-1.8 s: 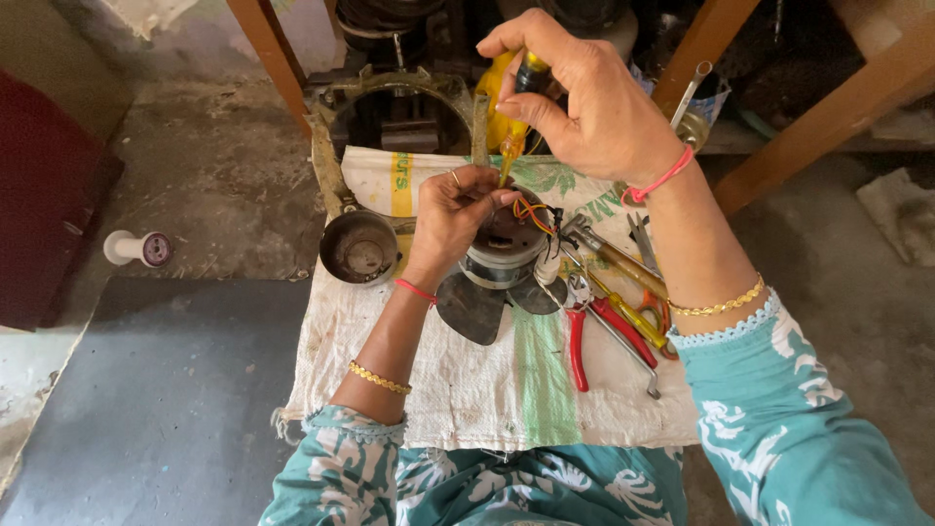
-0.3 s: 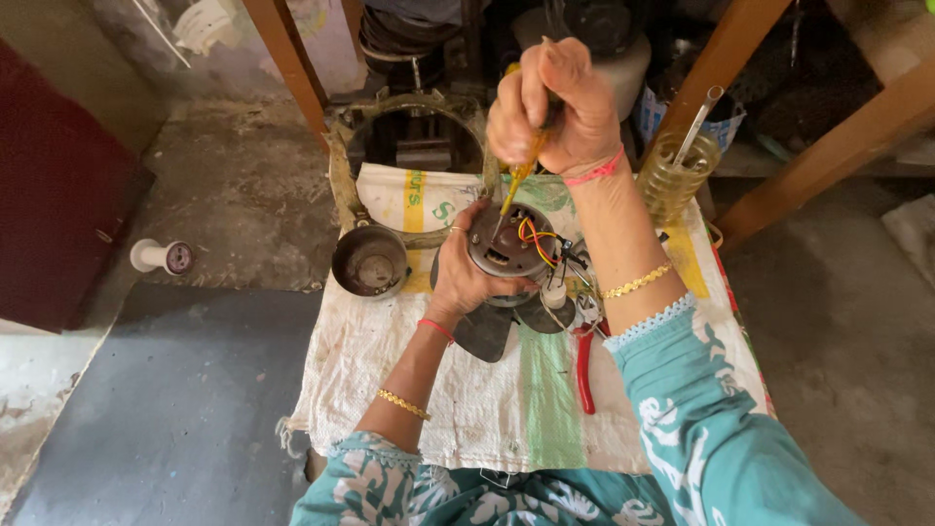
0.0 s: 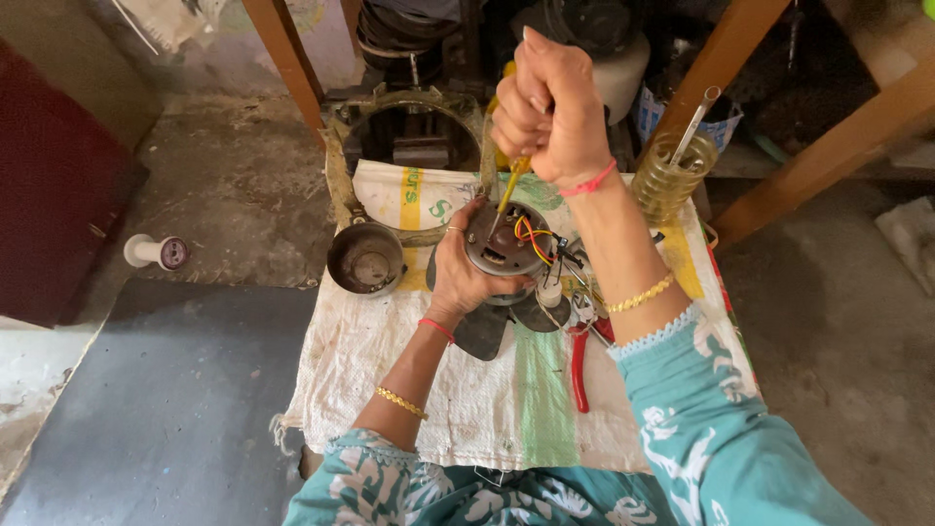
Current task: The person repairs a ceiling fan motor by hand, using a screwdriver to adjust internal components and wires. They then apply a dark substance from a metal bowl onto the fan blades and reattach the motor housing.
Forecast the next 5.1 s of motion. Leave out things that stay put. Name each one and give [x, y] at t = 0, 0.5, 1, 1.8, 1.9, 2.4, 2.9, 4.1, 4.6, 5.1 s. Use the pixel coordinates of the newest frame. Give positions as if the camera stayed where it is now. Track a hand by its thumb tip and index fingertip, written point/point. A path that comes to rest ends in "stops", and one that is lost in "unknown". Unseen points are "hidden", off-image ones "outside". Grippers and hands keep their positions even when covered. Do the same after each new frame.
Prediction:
yellow-handled screwdriver: [523, 155] [522, 159] [560, 126] [536, 142] [536, 143] [537, 154] [525, 141] [566, 172] [559, 165] [557, 163]
right hand: [536, 35]/[549, 107] [539, 38]/[554, 106] outside/[612, 64] [566, 11]/[560, 89] [562, 11]/[560, 90] [571, 32]/[564, 110] [545, 7]/[552, 85] [630, 25]/[598, 122] [621, 21]/[589, 114] [614, 18]/[581, 109]

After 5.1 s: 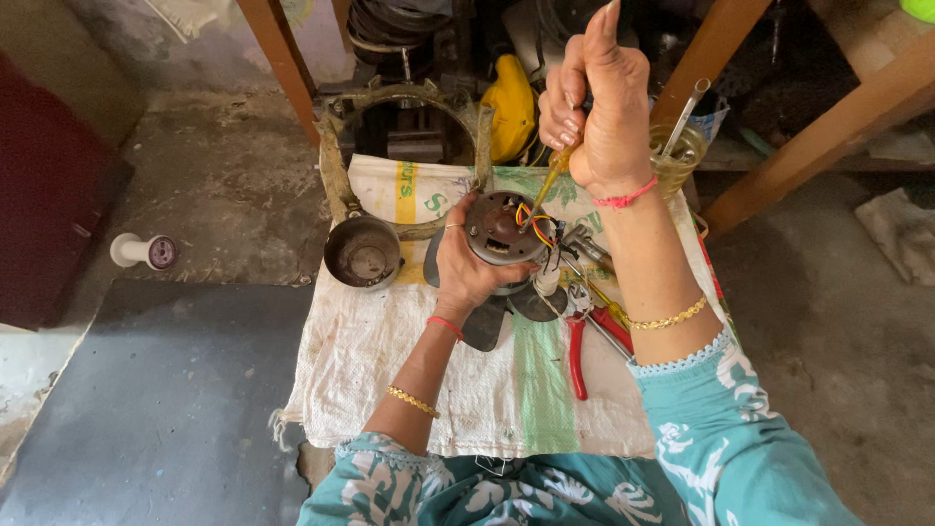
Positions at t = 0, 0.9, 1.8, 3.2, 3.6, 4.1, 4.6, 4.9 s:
yellow-handled screwdriver: [564, 155] [562, 157] [705, 178] hidden [644, 323] stops
right hand: [623, 14]/[588, 102] [652, 34]/[599, 112] [825, 99]/[733, 146] [560, 306]/[553, 301] [560, 287]/[561, 269] [557, 284]/[556, 267] [569, 260]/[567, 250] [569, 244]/[572, 238]

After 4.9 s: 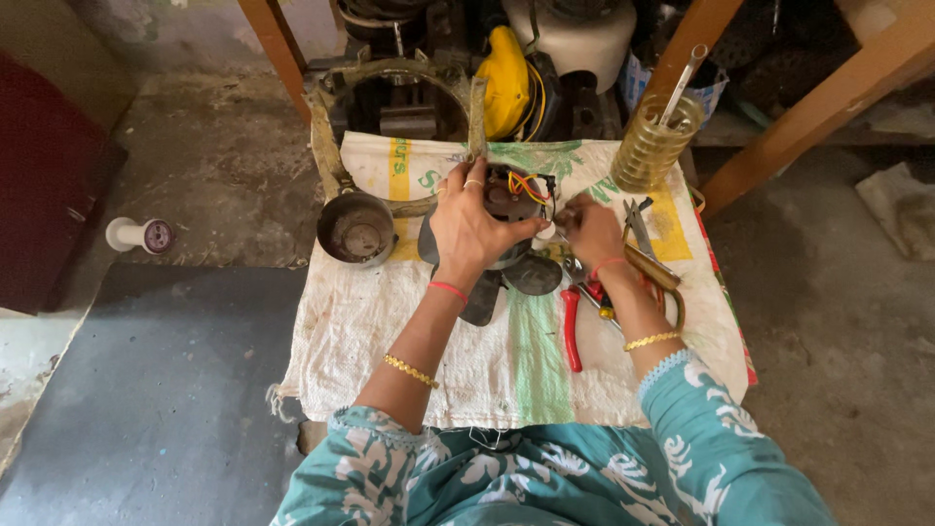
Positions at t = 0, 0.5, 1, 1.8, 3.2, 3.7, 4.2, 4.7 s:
grey bowl-shaped metal motor cover: [356, 229] [356, 229] [368, 225] [449, 247] [355, 271] [385, 250] [389, 252] [356, 237]
twisted white wire: hidden hidden hidden [575, 220] [549, 249] stops
left hand: [541, 224]/[478, 156] [403, 227]/[331, 200] [379, 261]/[370, 252] [447, 299]/[434, 289] [342, 280]/[336, 261] [417, 259]/[348, 232] [422, 279]/[382, 220] [353, 233]/[335, 217]
right hand: [567, 214]/[569, 208] [558, 228]/[567, 215] [560, 231]/[563, 221] [574, 237]/[578, 213] [550, 258]/[548, 257] stops

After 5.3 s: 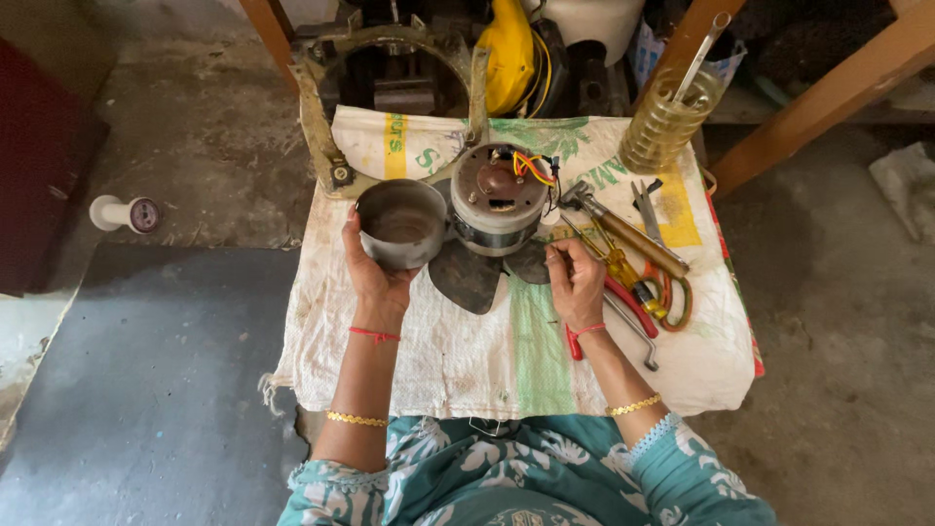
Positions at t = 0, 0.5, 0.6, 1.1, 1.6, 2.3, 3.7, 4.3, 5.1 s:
grey bowl-shaped metal motor cover: [400, 224] [414, 256] [405, 245] [405, 205] [400, 224] stops
left hand: [350, 219]/[366, 202] [351, 253]/[365, 233] [355, 252]/[366, 234] [391, 204]/[391, 198] [325, 209]/[332, 197] [414, 305]/[358, 277] [380, 301]/[370, 286] [384, 299]/[369, 296] [406, 284]/[393, 251]

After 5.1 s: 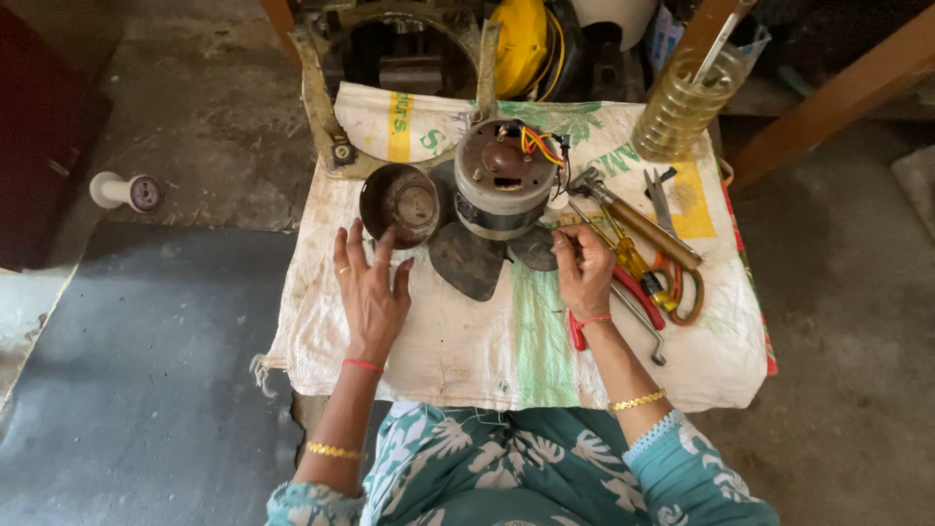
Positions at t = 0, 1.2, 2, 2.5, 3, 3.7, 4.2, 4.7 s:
grey bowl-shaped metal motor cover: [400, 205] [501, 278] [434, 287] [442, 287] [443, 290] [454, 291] [454, 288] [439, 283]
twisted white wire: [552, 229] [576, 244] hidden hidden [602, 178] [590, 201] [549, 255] [558, 255]
left hand: [404, 267]/[391, 233] [462, 327]/[459, 312] [456, 335]/[386, 247] [459, 332]/[402, 250] [458, 337]/[402, 247] [470, 340]/[413, 247] [466, 337]/[414, 245] [436, 322]/[409, 252]
right hand: [559, 235]/[557, 236] [576, 249]/[521, 234] [570, 218]/[569, 208] [554, 223]/[556, 178] [604, 188]/[609, 176] [576, 211]/[573, 217] [546, 339]/[511, 312] [526, 312]/[511, 298]

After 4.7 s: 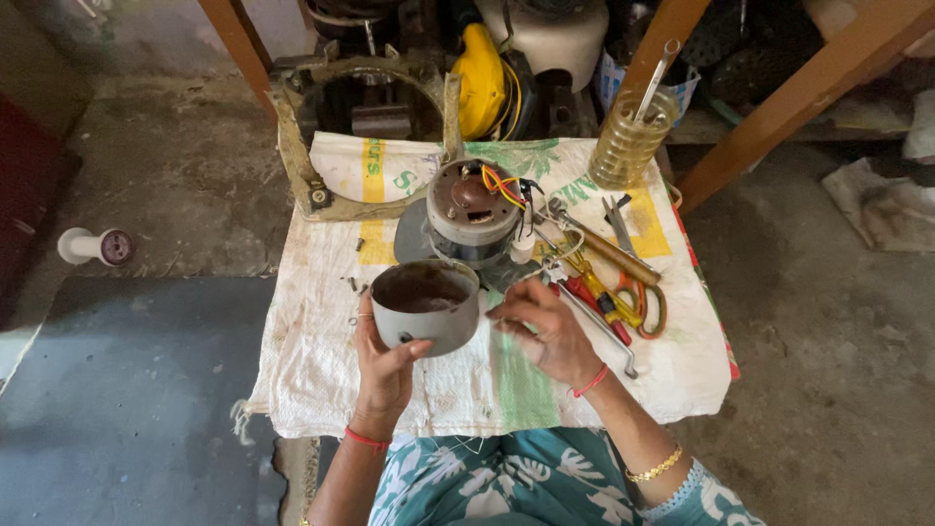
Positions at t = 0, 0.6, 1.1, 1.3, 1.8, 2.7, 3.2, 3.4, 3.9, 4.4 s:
grey bowl-shaped metal motor cover: [425, 307] [446, 294] [443, 302] [443, 303] [458, 305] [486, 311] [492, 314] [496, 309] [498, 310] [484, 300]
twisted white wire: [533, 273] [516, 273] [512, 275] [507, 277] [506, 283] [485, 313] [492, 304] [498, 311] [580, 270] [589, 272]
left hand: [425, 342]/[396, 279] [400, 316]/[424, 275] [377, 295]/[429, 270] [377, 292]/[441, 266] [402, 275]/[480, 262] [432, 264]/[491, 264] [436, 269]/[477, 256] [444, 273]/[476, 259] [445, 281]/[483, 260] [429, 275]/[469, 269]
right hand: [509, 328]/[493, 316] [522, 299]/[512, 298] [527, 303]/[518, 292] [524, 305]/[523, 284] [530, 309]/[525, 289] [512, 321]/[511, 302] [525, 305]/[513, 287] [507, 324]/[503, 301] [485, 302]/[481, 314] [469, 295]/[469, 294]

